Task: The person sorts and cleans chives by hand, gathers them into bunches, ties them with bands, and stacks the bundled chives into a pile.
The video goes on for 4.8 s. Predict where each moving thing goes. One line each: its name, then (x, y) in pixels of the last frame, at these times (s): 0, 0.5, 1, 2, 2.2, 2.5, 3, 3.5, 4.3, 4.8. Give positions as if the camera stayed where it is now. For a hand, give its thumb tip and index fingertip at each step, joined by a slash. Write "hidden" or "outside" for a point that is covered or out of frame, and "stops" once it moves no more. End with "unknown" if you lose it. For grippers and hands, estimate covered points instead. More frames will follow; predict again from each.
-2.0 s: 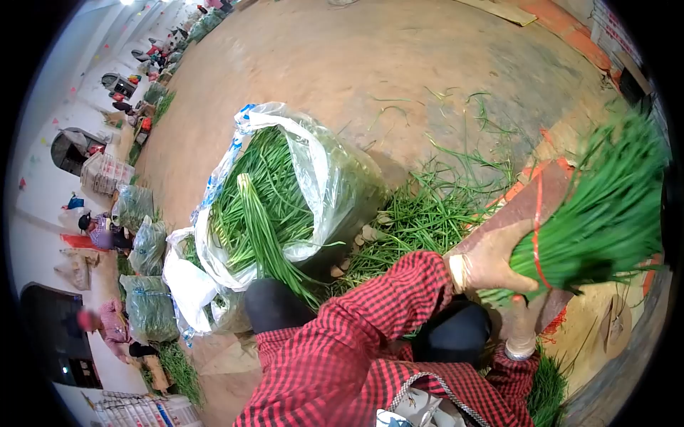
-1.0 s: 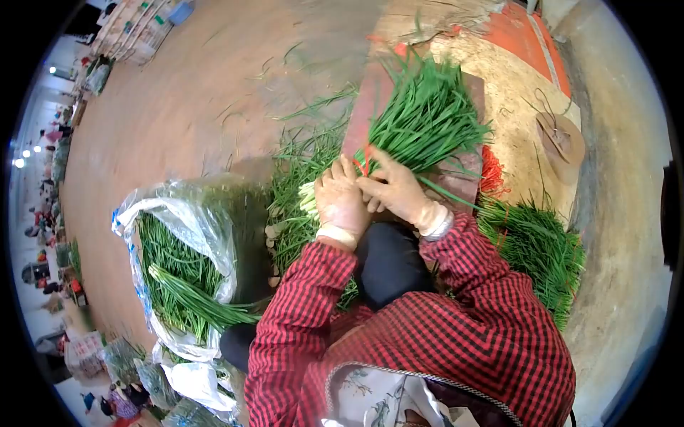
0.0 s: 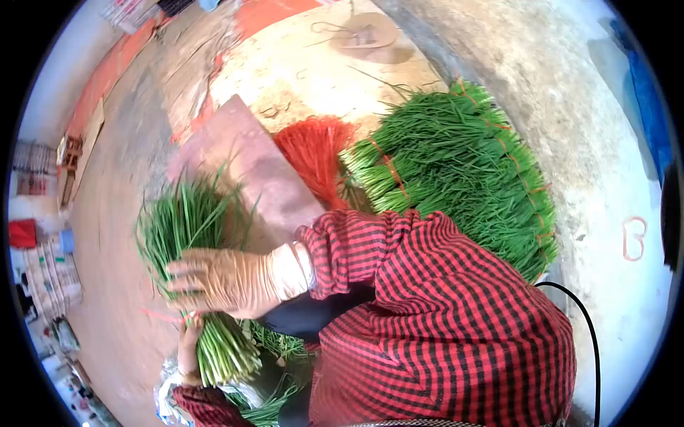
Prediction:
tied chive bundle: (200, 272) (317, 275) (489, 231) (540, 214) (531, 232) (516, 232) (535, 177) stops
tied chive bundle: hidden hidden hidden hidden hidden (481, 142) (456, 123) stops
left hand: (198, 320)/(200, 304) (176, 349)/(179, 317) (251, 318)/(258, 306) (263, 314)/(264, 301) (259, 327)/(265, 318) (264, 343)/(272, 335) (300, 328)/(301, 326) (306, 310)/(307, 310) (312, 312)/(309, 308) (320, 303)/(316, 299)
right hand: (219, 313)/(178, 307) (316, 295)/(288, 243) (486, 199)/(481, 189) (545, 189)/(541, 186) (533, 209)/(536, 214) (520, 199)/(531, 195) (470, 116)/(480, 130) (470, 108)/(492, 118) (481, 140)/(496, 152) (481, 131)/(494, 138)

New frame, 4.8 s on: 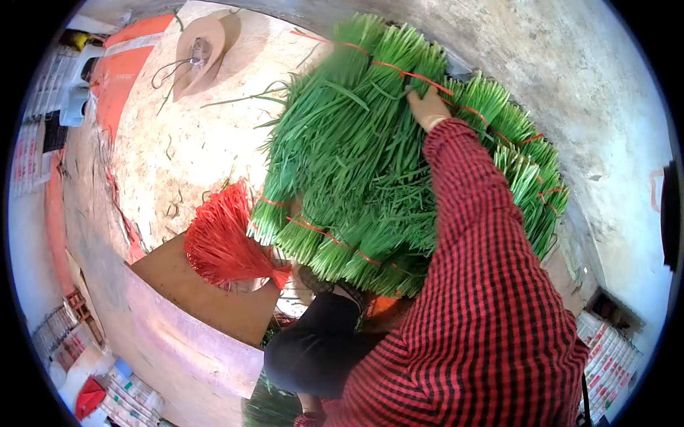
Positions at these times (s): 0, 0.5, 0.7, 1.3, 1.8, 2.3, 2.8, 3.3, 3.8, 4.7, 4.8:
tied chive bundle: (517, 181) (517, 181) (517, 181) (492, 228) (482, 252) (438, 153) (427, 155) stops
tied chive bundle: (542, 216) (542, 216) (542, 216) (542, 216) (542, 216) (542, 216) (542, 216) (542, 216) (542, 216) (541, 237) (536, 233)
left hand: (314, 374)/(311, 367) (316, 386)/(308, 377) (314, 384)/(309, 375) (307, 373)/(302, 365) (305, 376)/(306, 368) (315, 385)/(315, 377) (316, 384)/(318, 378) (311, 379)/(313, 374) (309, 385)/(311, 378) (301, 395)/(298, 387) (301, 397)/(298, 388)
right hand: (412, 90)/(437, 87) (465, 131)/(471, 121) (454, 130)/(464, 120) (495, 210)/(514, 207) (501, 227)/(517, 191) (456, 133)/(468, 121) (422, 121)/(442, 98) (420, 123)/(436, 100) (512, 215)/(515, 202) (546, 232)/(549, 232) (536, 230)/(540, 226)

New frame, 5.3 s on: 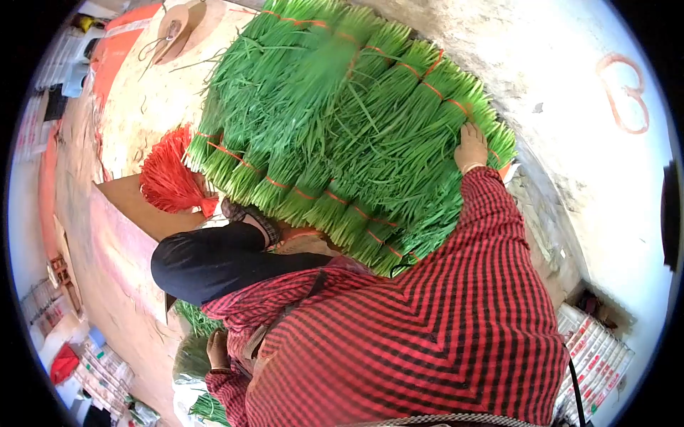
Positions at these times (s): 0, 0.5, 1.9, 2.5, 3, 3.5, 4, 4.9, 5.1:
tied chive bundle: (489, 162) (486, 154) (352, 136) (352, 136) (352, 136) (352, 136) hidden hidden hidden
red tie strip: hidden hidden hidden (152, 173) (139, 207) (130, 214) (129, 234) (128, 262) (128, 262)
left hand: (219, 333)/(219, 326) (214, 334)/(215, 327) (208, 331)/(208, 324) (157, 308)/(156, 301) (155, 218)/(152, 213) (154, 209)/(150, 201) (157, 206)/(159, 207) (152, 355)/(146, 356) (209, 420)/(214, 423)
right hand: (461, 145)/(466, 126) (462, 154)/(468, 137) (198, 171)/(202, 168) (167, 168)/(171, 165) (163, 206)/(162, 203) (161, 208)/(162, 207) (182, 178)/(183, 185) (207, 190)/(201, 180) (221, 192)/(218, 182)

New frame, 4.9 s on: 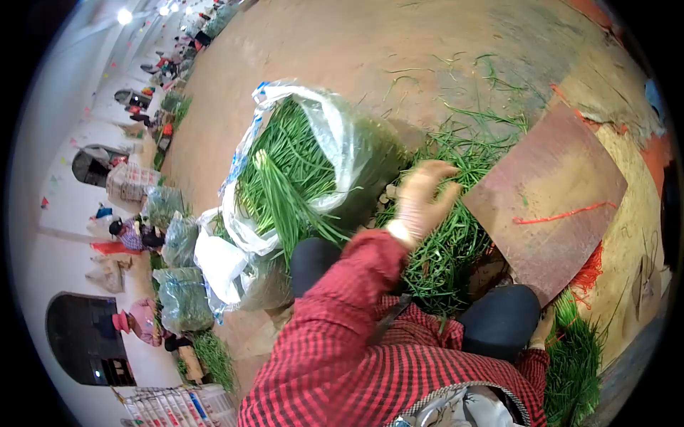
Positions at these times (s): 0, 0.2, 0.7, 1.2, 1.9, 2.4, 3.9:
small bunch of cleaned chives: (283, 201) (286, 198) (302, 200) (240, 228) (252, 273) (318, 228) (547, 180)
left hand: (454, 186)/(455, 170) (285, 162)/(276, 161) (270, 159)/(259, 164) (198, 205)/(199, 196) (196, 224)/(211, 197) (246, 207)/(258, 187) (279, 200)/(288, 191)
right hand: (539, 309)/(549, 302) (529, 327)/(536, 321) (521, 349)/(524, 348) (515, 288)/(524, 274) (267, 280)/(273, 258) (326, 255)/(332, 225) (543, 201)/(556, 186)

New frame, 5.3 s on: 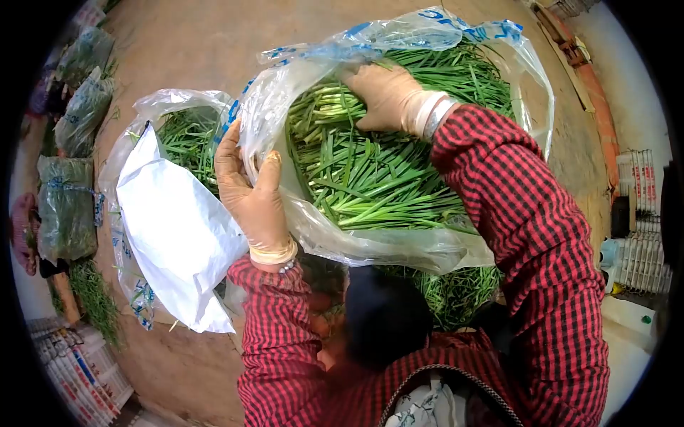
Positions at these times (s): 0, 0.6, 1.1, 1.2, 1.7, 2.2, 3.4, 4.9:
large handful of loose chives: (390, 176) (406, 204) (396, 194) (401, 192) (418, 184) (412, 197) (492, 158) (519, 156)
large clear plastic bag of chives: (390, 144) (405, 154) (417, 143) stops
left hand: (275, 153)/(240, 124) (294, 256)/(266, 221) (329, 261)/(295, 233) (334, 254)/(299, 225) (304, 297)/(303, 262) (377, 210)/(367, 169) (376, 208)/(370, 199) (434, 198)/(405, 156)
right hand: (363, 123)/(346, 76) (383, 240)/(351, 194) (346, 227)/(334, 210) (348, 225)/(337, 209) (440, 187)/(449, 138) (427, 219)/(413, 151) (484, 171)/(487, 138) (540, 142)/(521, 141)

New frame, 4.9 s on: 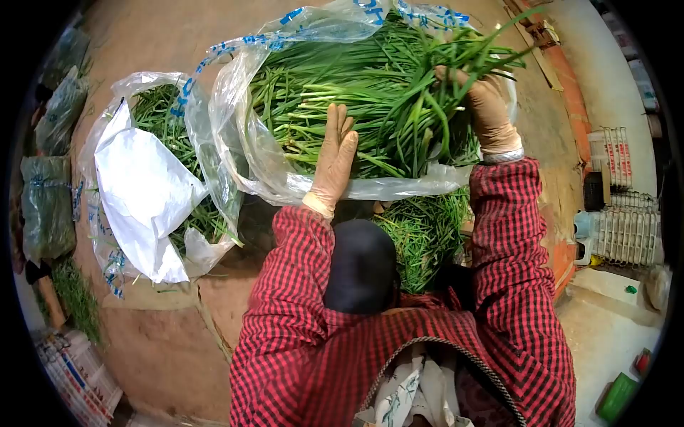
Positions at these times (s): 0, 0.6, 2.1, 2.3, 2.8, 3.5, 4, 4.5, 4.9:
large handful of loose chives: (444, 96) (506, 72) (441, 319) (357, 332) (302, 325) (222, 289) (226, 266) (435, 278) (478, 329)
left hand: (356, 134)/(332, 105) (367, 125)/(365, 93) (449, 321)/(471, 237) (325, 307)/(361, 221) (264, 317)/(287, 250) (215, 313)/(229, 273) (229, 267)/(255, 221) (356, 268)/(403, 229) (476, 315)/(497, 280)
right hand: (447, 69)/(435, 76) (562, 32)/(542, 19) (599, 280)/(605, 191) (439, 258)/(435, 249) (439, 263)/(433, 253) (286, 217)/(287, 205) (324, 230)/(318, 217) (538, 173)/(492, 161) (510, 346)/(526, 219)

